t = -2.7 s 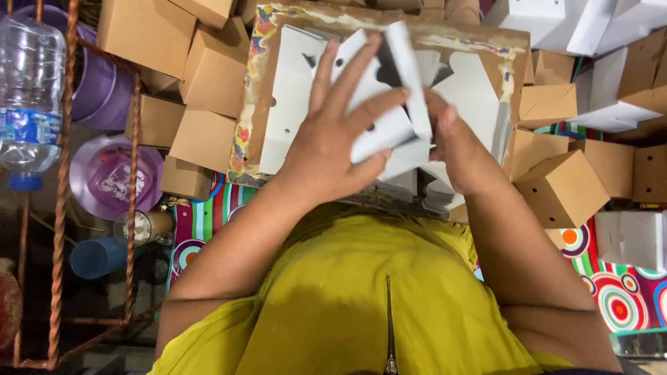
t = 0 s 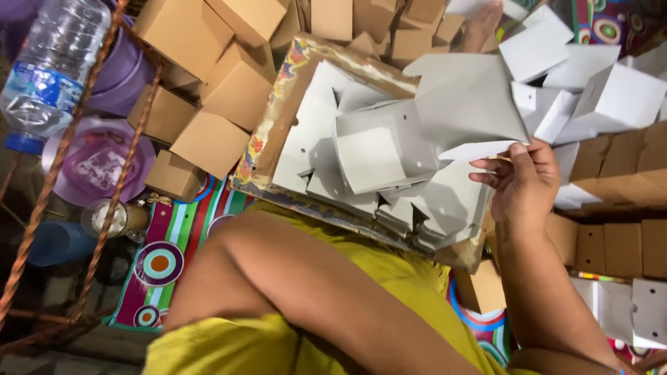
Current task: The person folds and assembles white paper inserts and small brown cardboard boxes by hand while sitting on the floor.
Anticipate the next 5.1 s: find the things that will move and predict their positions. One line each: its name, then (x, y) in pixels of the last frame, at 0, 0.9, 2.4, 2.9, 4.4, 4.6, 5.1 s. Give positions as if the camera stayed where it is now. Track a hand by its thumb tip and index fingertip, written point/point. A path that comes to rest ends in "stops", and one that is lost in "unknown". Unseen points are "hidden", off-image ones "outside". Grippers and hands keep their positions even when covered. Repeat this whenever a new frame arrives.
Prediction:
white paper box: (427, 130) (425, 146) (437, 165) (455, 165) (426, 165) (426, 167) (418, 139)
right hand: (515, 147)/(517, 157) (492, 214)/(453, 227) (469, 158)/(480, 151) (446, 157)/(435, 154) (420, 162)/(424, 165) (423, 166)/(422, 172) (491, 138)/(487, 139)

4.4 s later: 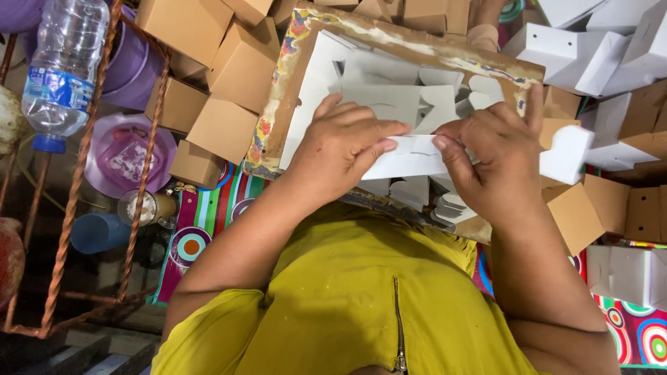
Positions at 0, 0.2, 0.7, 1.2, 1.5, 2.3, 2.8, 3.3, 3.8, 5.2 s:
white paper box: (438, 141) (436, 143) (421, 112) (417, 129) (431, 128) (433, 117) (434, 110) stops
white paper box: (648, 44) (648, 44) (648, 44) (648, 44) (648, 44) (648, 44) (648, 44) outside outside outside
left hand: (392, 146)/(404, 134) (395, 139)/(401, 130) (329, 52)/(322, 53) (309, 141)/(316, 143) (351, 111)/(357, 106) (390, 154)/(391, 101) (386, 146)/(388, 103) (373, 143)/(379, 101) (371, 147)/(377, 103) (419, 138)/(409, 71)
right hand: (437, 136)/(443, 138) (441, 140)/(441, 146) (519, 100)/(515, 102) (403, 199)/(400, 175) (457, 156)/(448, 135) (432, 170)/(456, 121) (492, 141)/(493, 116) (609, 72)/outside (613, 18)/outside (486, 146)/(534, 62)

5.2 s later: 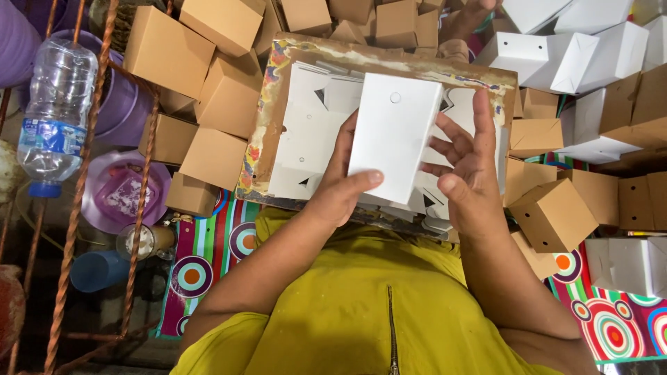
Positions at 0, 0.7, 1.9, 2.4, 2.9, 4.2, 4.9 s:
white paper box: (394, 135) (423, 142) (413, 156) (423, 159) (423, 162) (419, 106) (407, 105)
left hand: (380, 179)/(370, 113) (342, 164)/(358, 131) (347, 128)/(335, 112) (350, 147)/(353, 119) (342, 138)/(350, 116) (298, 86)/(314, 70) (316, 97)/(271, 81)
right hand: (441, 185)/(481, 99) (518, 160)/(496, 136) (485, 163)/(530, 125) (405, 155)/(405, 140) (446, 137)/(437, 139) (422, 173)/(408, 147) (414, 157)/(404, 157)

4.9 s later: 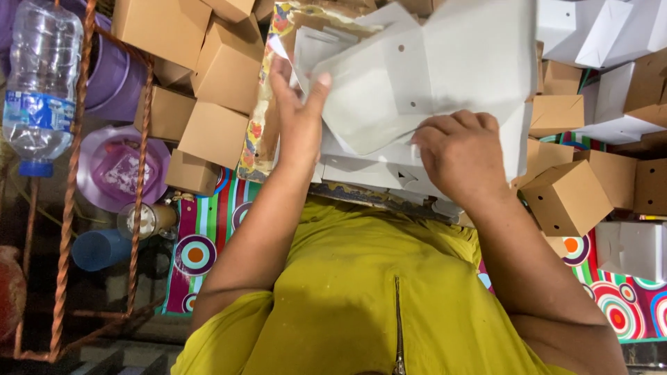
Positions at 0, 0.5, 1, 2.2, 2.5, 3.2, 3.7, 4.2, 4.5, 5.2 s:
white paper box: (422, 83) (409, 74) (397, 75) (463, 91) (422, 121) (414, 130) (442, 107) stops
white paper box: (558, 26) (558, 26) (558, 26) (558, 26) (558, 26) (558, 26) (558, 26) (558, 26) (550, 6) (539, 6)
left hand: (323, 74)/(273, 55) (324, 92)/(263, 64) (352, 126)/(364, 119) (298, 111)/(294, 109) (298, 142)/(306, 142) (358, 164)/(384, 116) (383, 188)/(385, 125) (380, 200)/(390, 127) (383, 189)/(393, 120) (387, 190)/(388, 125)
right hand: (427, 140)/(417, 141) (402, 137)/(390, 125) (397, 125)/(390, 120) (560, 151)/(562, 152) (426, 200)/(421, 179) (422, 187)/(431, 130) (570, 47)/(561, 53) (545, 34)/outside (549, 40)/(556, 5) (542, 32)/outside

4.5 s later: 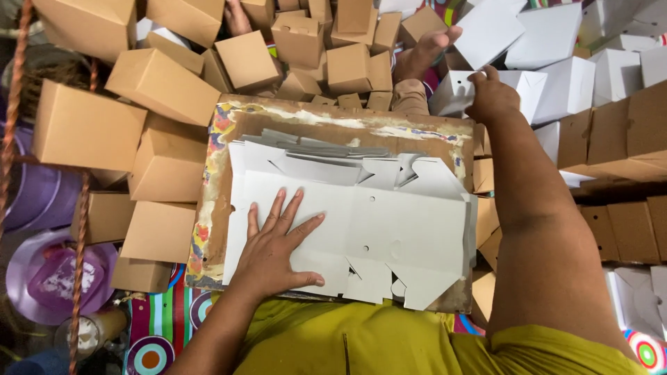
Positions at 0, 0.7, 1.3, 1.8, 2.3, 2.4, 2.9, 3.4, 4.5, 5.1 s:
white paper box: (461, 94) (453, 94) (433, 185) (325, 277) (350, 306) (364, 310) (373, 304) (366, 306) (365, 332) (362, 338)
left hand: (323, 288)/(324, 218) (326, 292)/(321, 222) (326, 289)/(326, 225) (304, 323)/(225, 222) (370, 346)/(294, 344) (371, 346)/(337, 351) (346, 354)/(296, 225) (316, 342)/(328, 237) outside/(340, 300) outside/(328, 295)
right hand: (470, 113)/(471, 81) (463, 105)/(473, 69) (472, 235)/(508, 185) (351, 328)/(397, 294) (409, 360)/(373, 247) (399, 337)/(378, 239) (389, 331)/(402, 216) (406, 330)/(401, 217) (400, 368)/(394, 282) outside/(404, 280)

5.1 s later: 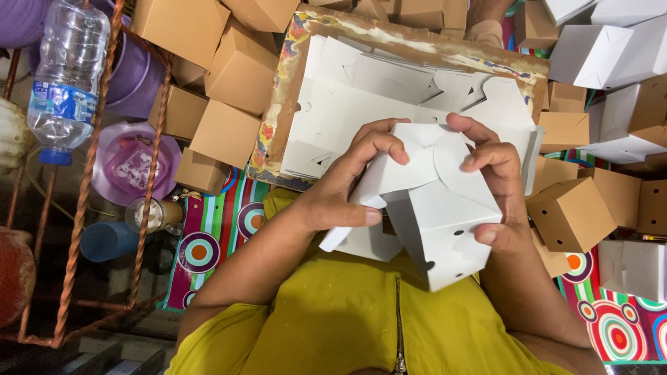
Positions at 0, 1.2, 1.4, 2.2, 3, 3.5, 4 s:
white paper box: (427, 200) (492, 121) (465, 115) (410, 190) (398, 155) (380, 129) (389, 136)
left hand: (376, 217)/(403, 154) (359, 158)/(357, 160) (373, 174)/(375, 127) (397, 142)/(389, 113) (377, 156)/(373, 84) (335, 129)/(330, 85) (268, 130)/(278, 40)
right hand: (481, 236)/(474, 158) (486, 173)/(552, 127) (410, 187)/(512, 134) (427, 165)/(446, 154) (426, 161)/(442, 154) (485, 152)/(497, 155) (508, 174)/(475, 173)

